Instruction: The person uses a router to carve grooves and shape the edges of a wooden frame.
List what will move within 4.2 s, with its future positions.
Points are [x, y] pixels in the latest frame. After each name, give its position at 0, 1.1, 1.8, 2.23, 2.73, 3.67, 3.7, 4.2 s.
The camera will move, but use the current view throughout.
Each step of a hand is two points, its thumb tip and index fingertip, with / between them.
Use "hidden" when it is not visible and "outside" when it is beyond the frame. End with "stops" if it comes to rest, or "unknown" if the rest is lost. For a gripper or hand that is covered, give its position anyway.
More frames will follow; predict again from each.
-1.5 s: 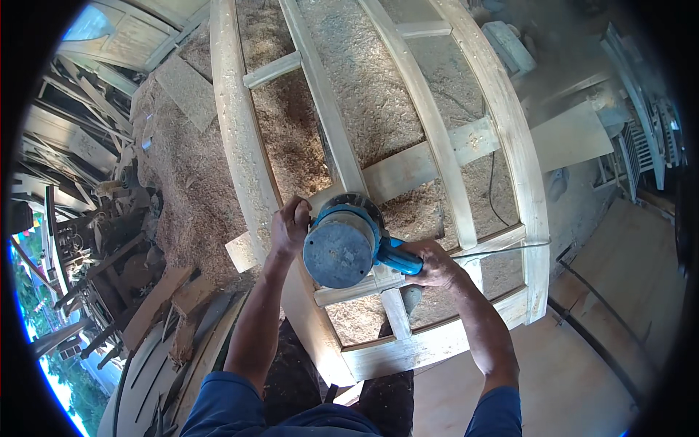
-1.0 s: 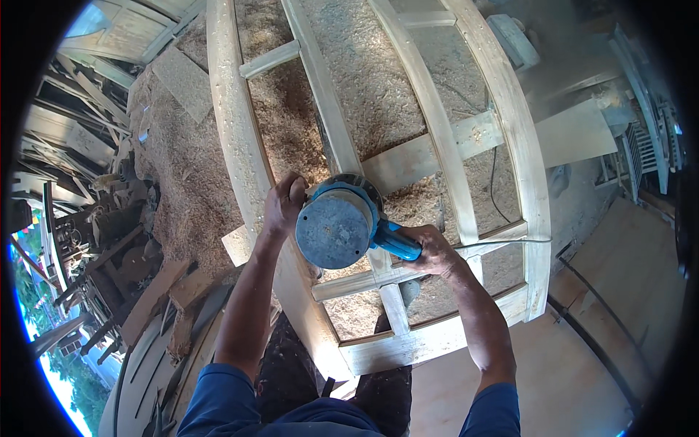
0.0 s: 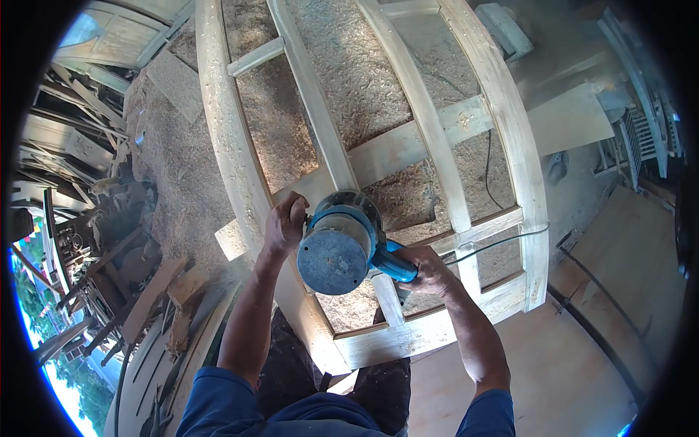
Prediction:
blue and silver electric router: [343, 245] [361, 282] [348, 255] [331, 212] [318, 176] [326, 184] [326, 184] [334, 207]
left hand: [299, 200]/[304, 206] [317, 244]/[322, 248] [303, 210]/[307, 216] [286, 166]/[291, 175] [276, 133]/[279, 140] [284, 142]/[286, 147] [284, 143]/[287, 148] [292, 162]/[296, 167]
right hand: [396, 278]/[393, 264] [405, 313]/[405, 299] [399, 285]/[398, 271] [388, 252]/[381, 231] [378, 217]/[369, 197] [382, 226]/[376, 202] [383, 227]/[377, 201] [388, 248]/[383, 227]

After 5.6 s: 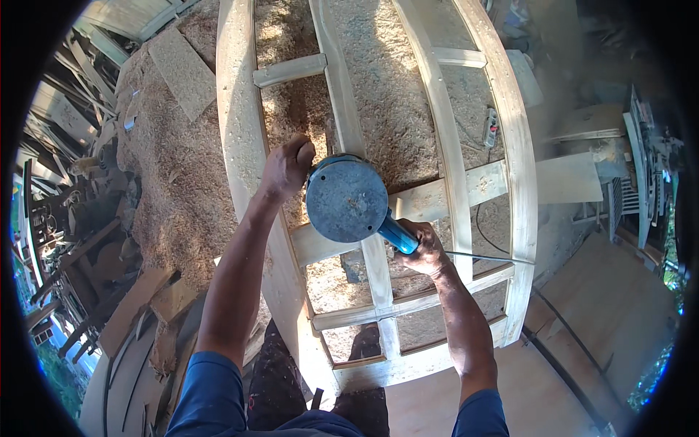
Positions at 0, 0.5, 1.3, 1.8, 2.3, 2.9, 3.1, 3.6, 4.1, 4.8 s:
blue and silver electric router: [351, 200] [342, 145] [351, 165] [358, 186] [362, 206] [372, 247] [368, 220] [344, 139] [339, 95] [339, 100]
left hand: [310, 150]/[306, 156] [308, 110]/[299, 113] [315, 124]/[308, 127] [321, 138]/[311, 140] [324, 155]/[318, 160] [331, 189]/[326, 197] [327, 167]/[321, 172] [306, 97]/[303, 104] [303, 58]/[304, 59] [307, 63]/[311, 64]
right hand: [392, 249]/[391, 235] [390, 203]/[390, 189] [394, 226]/[390, 203] [395, 246]/[393, 227] [399, 261]/[396, 242] [402, 293]/[402, 272] [400, 271]/[400, 251] [389, 202]/[386, 183] [383, 153]/[380, 133] [385, 161]/[383, 136]

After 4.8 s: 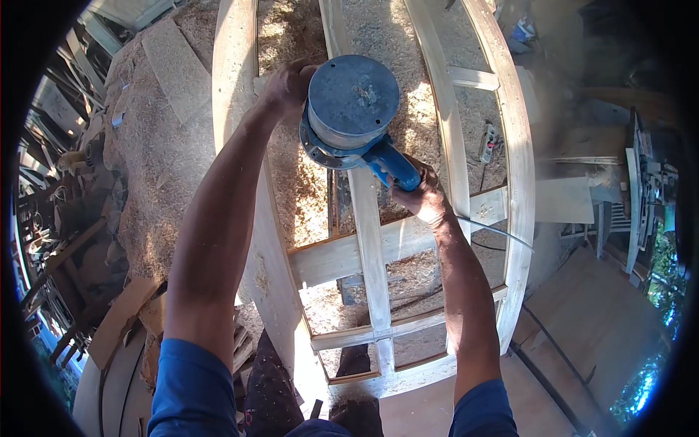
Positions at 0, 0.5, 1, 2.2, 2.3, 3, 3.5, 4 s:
blue and silver electric router: [351, 118] [360, 140] [364, 162] [350, 104] [350, 99] [344, 69] [343, 67] [351, 67]
left hand: [317, 73]/[322, 74] [322, 96]/[318, 99] [326, 116]/[321, 115] [316, 67]/[313, 68] [314, 61]/[312, 63] [310, 29]/[315, 28] [309, 27]/[312, 27] [317, 26]/[321, 25]
right hand: [395, 188]/[394, 161] [397, 208]/[398, 179] [396, 231]/[397, 204] [392, 172]/[389, 151] [391, 166]/[387, 144] [386, 128]/[383, 104] [386, 127]/[384, 104] [393, 128]/[392, 107]

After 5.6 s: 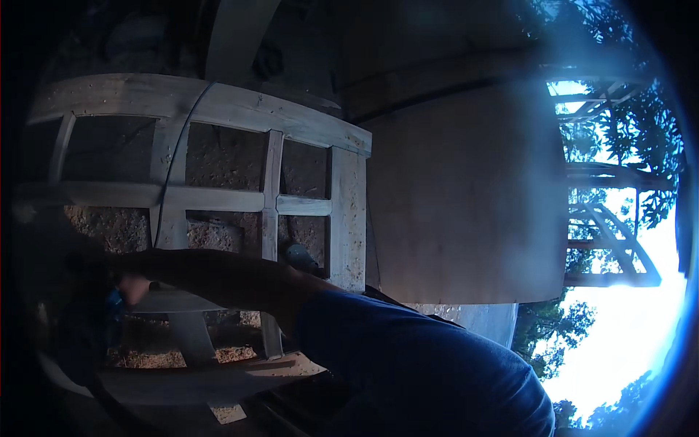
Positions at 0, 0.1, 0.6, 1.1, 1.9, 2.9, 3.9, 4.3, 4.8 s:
blue and silver electric router: [85, 317] [89, 325] [74, 321] [59, 320] [58, 322] [61, 344] [52, 316] [51, 311] [50, 304]
right hand: [106, 294]/[90, 275] [108, 295]/[91, 277] [98, 302]/[83, 291] [92, 295]/[72, 286] [88, 294]/[76, 291] [83, 312]/[70, 308] [77, 287]/[65, 274] [77, 281]/[63, 271] [79, 277]/[66, 267]

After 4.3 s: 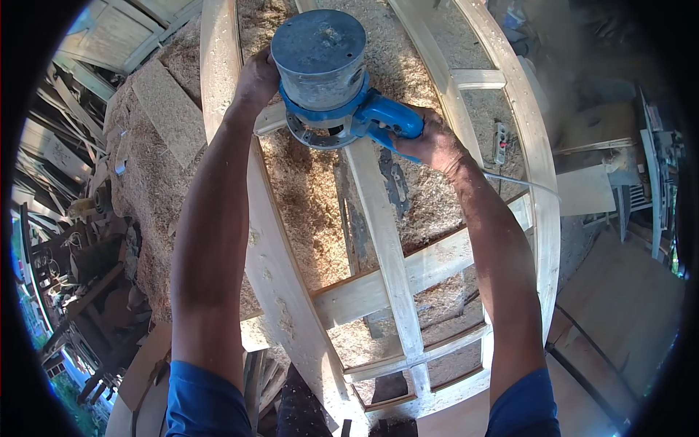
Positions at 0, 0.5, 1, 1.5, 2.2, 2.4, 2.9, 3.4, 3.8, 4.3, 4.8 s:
blue and silver electric router: [325, 84] [335, 84] [354, 79] [351, 82] [340, 82] [321, 83] [301, 96] [267, 106] [258, 106] [259, 105] [277, 95]
left hand: [275, 46]/[282, 51] [291, 49]/[294, 50] [303, 55]/[300, 50] [311, 59]/[304, 53] [297, 62]/[299, 51] [285, 66]/[284, 49] [248, 76]/[255, 74] [218, 90]/[227, 89] [210, 84]/[220, 85] [218, 94]/[216, 83] [227, 75]/[234, 79]
right hand: [392, 142]/[387, 112] [395, 143]/[393, 117] [408, 141]/[401, 125] [406, 148]/[398, 133] [393, 139]/[392, 128] [379, 139]/[378, 128] [357, 148]/[354, 133] [326, 154]/[324, 132] [315, 149]/[314, 132] [317, 145]/[314, 126] [341, 140]/[338, 124]

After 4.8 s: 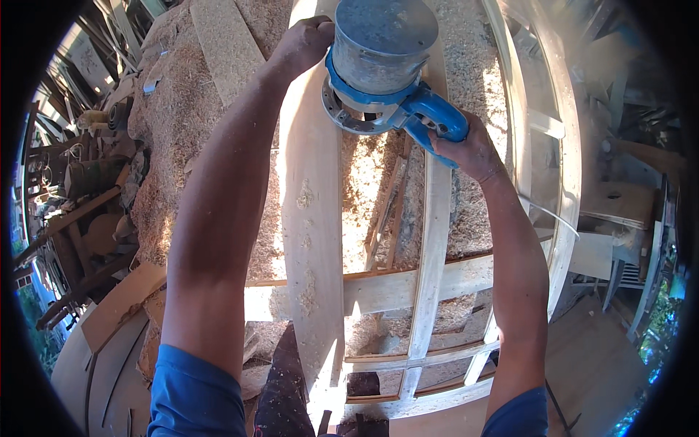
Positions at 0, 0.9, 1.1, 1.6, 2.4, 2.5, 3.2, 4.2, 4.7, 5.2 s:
blue and silver electric router: [380, 68] [439, 77] [438, 74] [384, 69] [361, 75] [364, 77] [359, 130] [340, 102] [335, 82] [331, 61]
left hand: [332, 26]/[332, 32] [396, 23]/[392, 30] [394, 25]/[392, 29] [333, 23]/[339, 26] [311, 33]/[313, 37] [313, 35]/[314, 40] [308, 72]/[314, 81] [307, 61]/[318, 52] [308, 46]/[318, 28] [298, 30]/[308, 13]
right hand: [431, 137]/[429, 120] [473, 149]/[473, 133] [470, 148]/[470, 131] [431, 142]/[429, 121] [408, 145]/[406, 118] [410, 147]/[408, 120] [408, 206]/[403, 180] [389, 193]/[390, 165] [386, 170]/[387, 150] [384, 151]/[385, 127]

